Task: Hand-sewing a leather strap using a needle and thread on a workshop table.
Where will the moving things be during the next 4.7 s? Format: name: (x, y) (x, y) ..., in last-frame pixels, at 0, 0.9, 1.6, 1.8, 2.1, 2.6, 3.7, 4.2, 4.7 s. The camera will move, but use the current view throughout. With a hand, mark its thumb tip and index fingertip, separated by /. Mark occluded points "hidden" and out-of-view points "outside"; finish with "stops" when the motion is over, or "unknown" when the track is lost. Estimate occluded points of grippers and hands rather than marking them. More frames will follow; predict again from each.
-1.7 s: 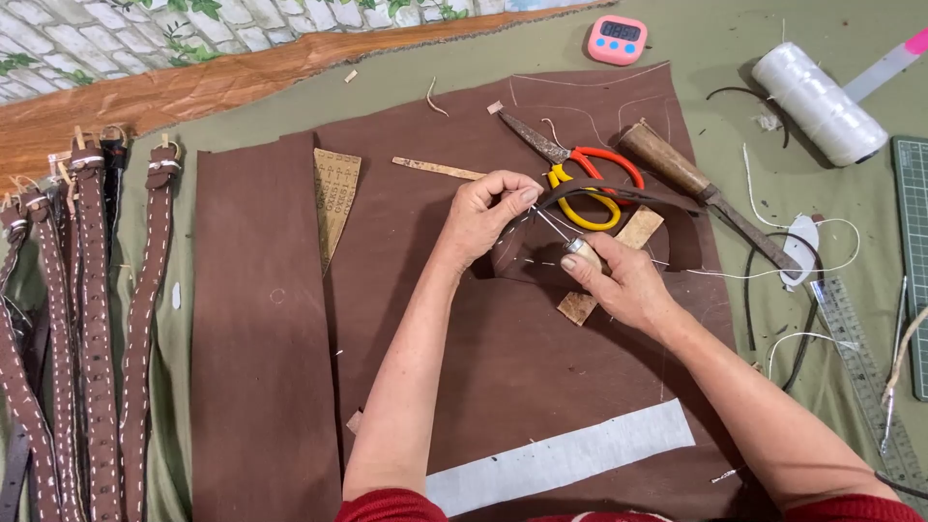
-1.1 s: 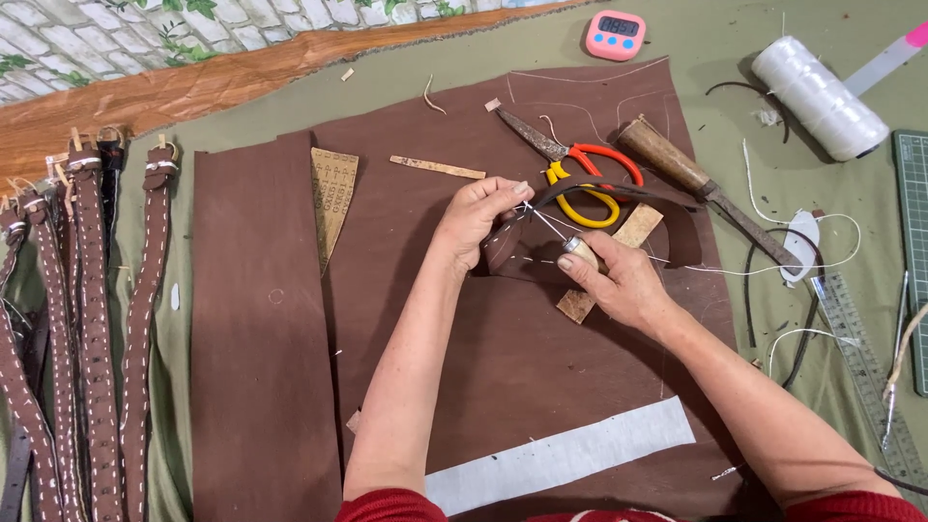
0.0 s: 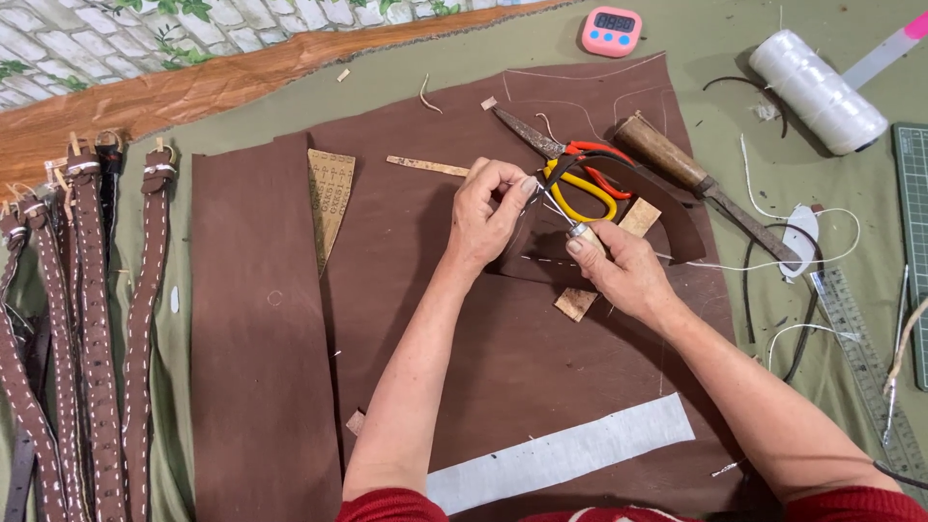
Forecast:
brown leather strap: (535, 190) (514, 216) (535, 192) (536, 192) (543, 184) stops
wooden-handled sewing awl: (580, 232) (564, 248) (581, 230) stops
left hand: (530, 181)/(526, 184) (520, 188)/(518, 190) (527, 190)/(538, 188) (530, 191)/(536, 194) (560, 201)/(538, 202) (550, 199)/(525, 218) (522, 174)/(521, 195) (523, 171)/(526, 173) (536, 179)/(543, 195)
right hand: (573, 240)/(576, 251) (560, 264)/(560, 249) (576, 238)/(572, 243) stops

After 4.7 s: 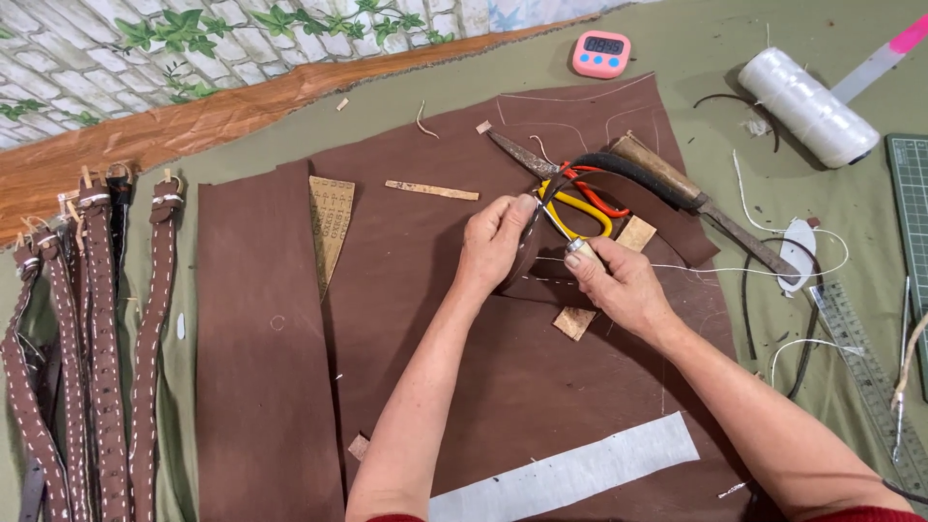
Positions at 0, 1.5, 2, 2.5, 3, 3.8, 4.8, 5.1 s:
brown leather strap: (538, 206) (535, 196) (538, 199) (537, 200) (533, 197) (620, 250) (613, 248) (577, 224)
wooden-handled sewing awl: (577, 248) (570, 255) (573, 252) (571, 252) (570, 249) (624, 288) (615, 282) (579, 271)
white sewing thread: (700, 270) (704, 268) (707, 269) (706, 267) (704, 268) (729, 291) (747, 301) (724, 350)
left hand: (528, 201)/(535, 215) (523, 201)/(519, 209) (538, 219)/(537, 186) (534, 214)/(526, 202) (535, 212)/(526, 199) (617, 272)/(626, 273) (610, 267)/(615, 265) (563, 233)/(559, 225)
right hand: (574, 254)/(572, 265) (564, 268)/(565, 281) (574, 251)/(560, 270) (577, 255)/(560, 267) (572, 269)/(566, 253) (639, 235)/(616, 260) (635, 236)/(618, 247) (585, 256)/(570, 300)

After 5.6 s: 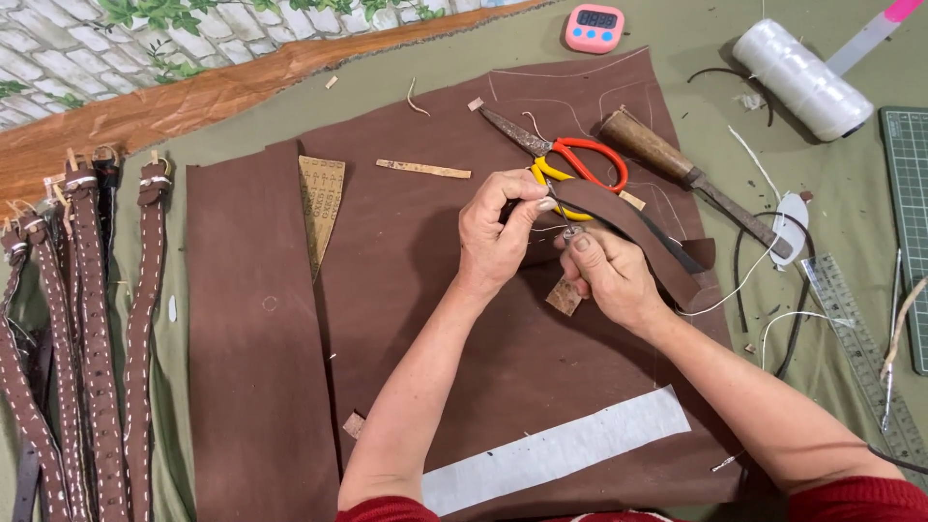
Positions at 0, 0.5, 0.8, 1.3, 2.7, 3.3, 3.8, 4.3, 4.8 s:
brown leather strap: (557, 191) (556, 196) (544, 201) (532, 213) (540, 210) (546, 205) (545, 197) stops
left hand: (549, 196)/(543, 193) (542, 200)/(544, 193) (532, 190)/(537, 190) (528, 188)/(527, 196) (529, 194)/(529, 194) (553, 208)/(535, 192) (535, 198)/(535, 197) (529, 193)/(527, 194) (527, 191)/(521, 190)
right hand: (574, 233)/(562, 276) (582, 234)/(559, 261) (575, 232)/(565, 278) (559, 243)/(564, 286) (572, 226)/(557, 259) (574, 222)/(559, 257) (574, 225)/(556, 264) (576, 228)/(556, 267) (573, 232)/(564, 270)

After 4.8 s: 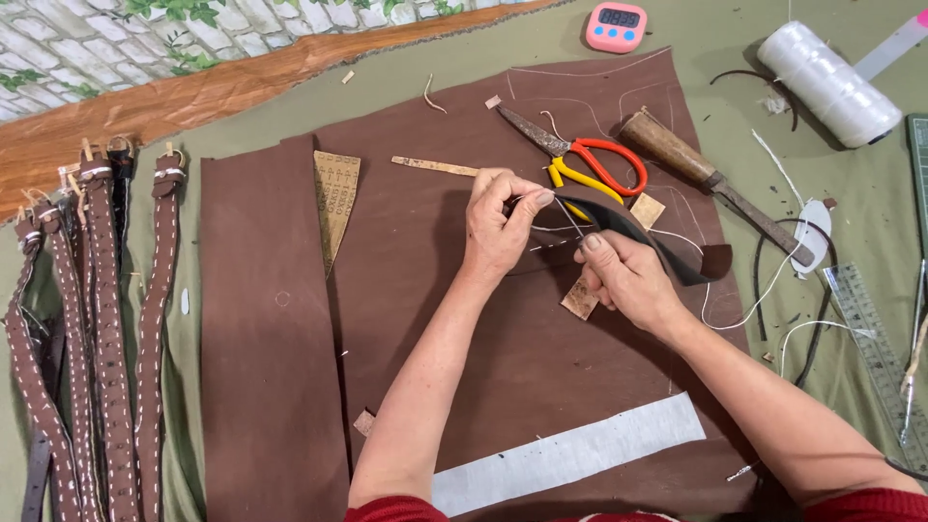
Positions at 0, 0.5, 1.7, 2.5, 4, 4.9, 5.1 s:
brown leather strap: (558, 199) (572, 191) (563, 182) (559, 176) stops
white sewing thread: (718, 326) (725, 327) (720, 326) (718, 327) (712, 293) (714, 322) (711, 305)
left hand: (547, 190)/(540, 188) (556, 205)/(577, 193) (540, 203)/(564, 185) (538, 202)/(561, 182) (541, 208)/(560, 187) (548, 210)/(568, 190) (543, 202)/(565, 183)
right hand: (591, 232)/(580, 270) (600, 224)/(580, 257) (577, 253)/(578, 255) (580, 255)/(594, 231) (590, 236)/(581, 252) (588, 264)/(589, 223) (592, 234)/(573, 222)

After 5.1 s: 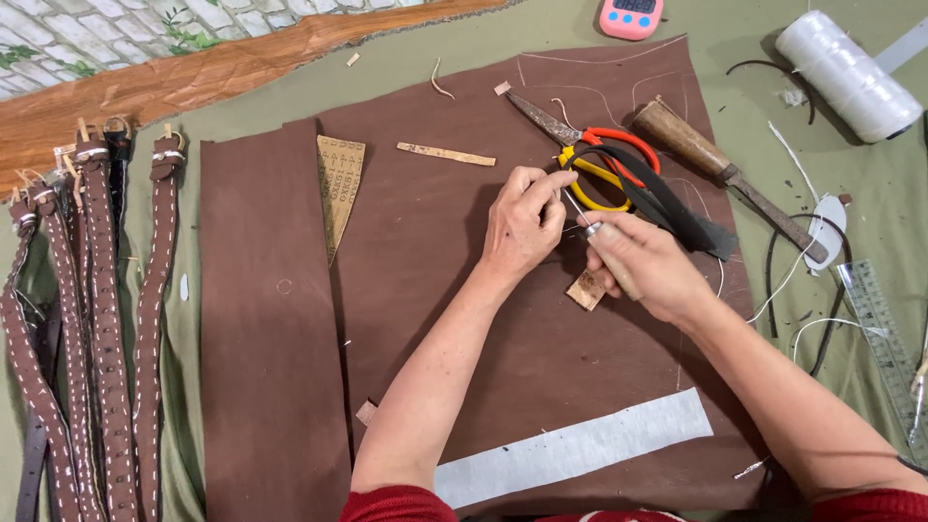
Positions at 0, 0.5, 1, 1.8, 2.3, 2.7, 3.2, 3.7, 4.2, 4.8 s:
white sewing thread: (721, 302) (722, 321) (716, 307) (715, 302) (719, 292) (714, 299) (716, 296) (714, 314) (714, 305) (713, 306)
right hand: (600, 228)/(581, 215) (592, 261)/(592, 222) (591, 254)/(600, 220) (592, 256)/(595, 222) (613, 216)/(600, 248) (590, 256)/(594, 235) (611, 225)/(596, 250) (581, 260)/(595, 239) (596, 232)/(588, 253) (602, 229)/(580, 253)

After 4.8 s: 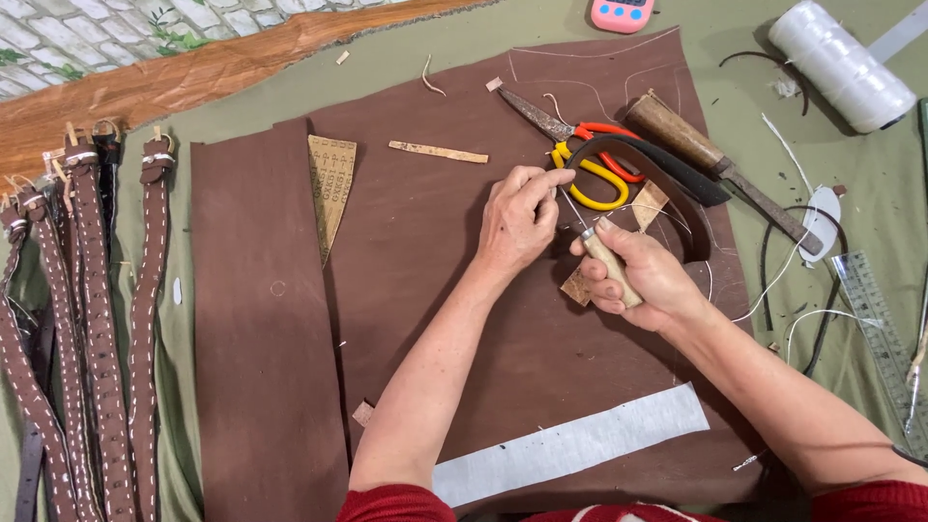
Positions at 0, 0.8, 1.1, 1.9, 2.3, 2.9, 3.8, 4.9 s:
brown leather strap: (568, 168) (565, 168) (565, 168) (516, 163) (552, 177) (559, 179) (576, 213) (500, 192)
wooden-handled sewing awl: (589, 236) (597, 229) (590, 235) (601, 234) (588, 237) (593, 233) (649, 186) hidden
white sewing thread: (710, 297) (709, 300) (710, 299) (711, 320) (712, 318) (712, 319) (618, 196) hidden
left hand: (545, 193)/(571, 175) (547, 197)/(569, 178) (547, 197)/(568, 179) (497, 161)/(505, 133) (546, 178)/(537, 144) (556, 182)/(545, 146) (581, 226)/(572, 190) (505, 204)/(502, 189)
right hand: (598, 222)/(577, 247) (591, 241)/(593, 215) (594, 235)/(584, 231) (607, 239)/(594, 221) (592, 244)/(587, 225) (597, 236)/(590, 223) (633, 200)/(654, 172) unknown

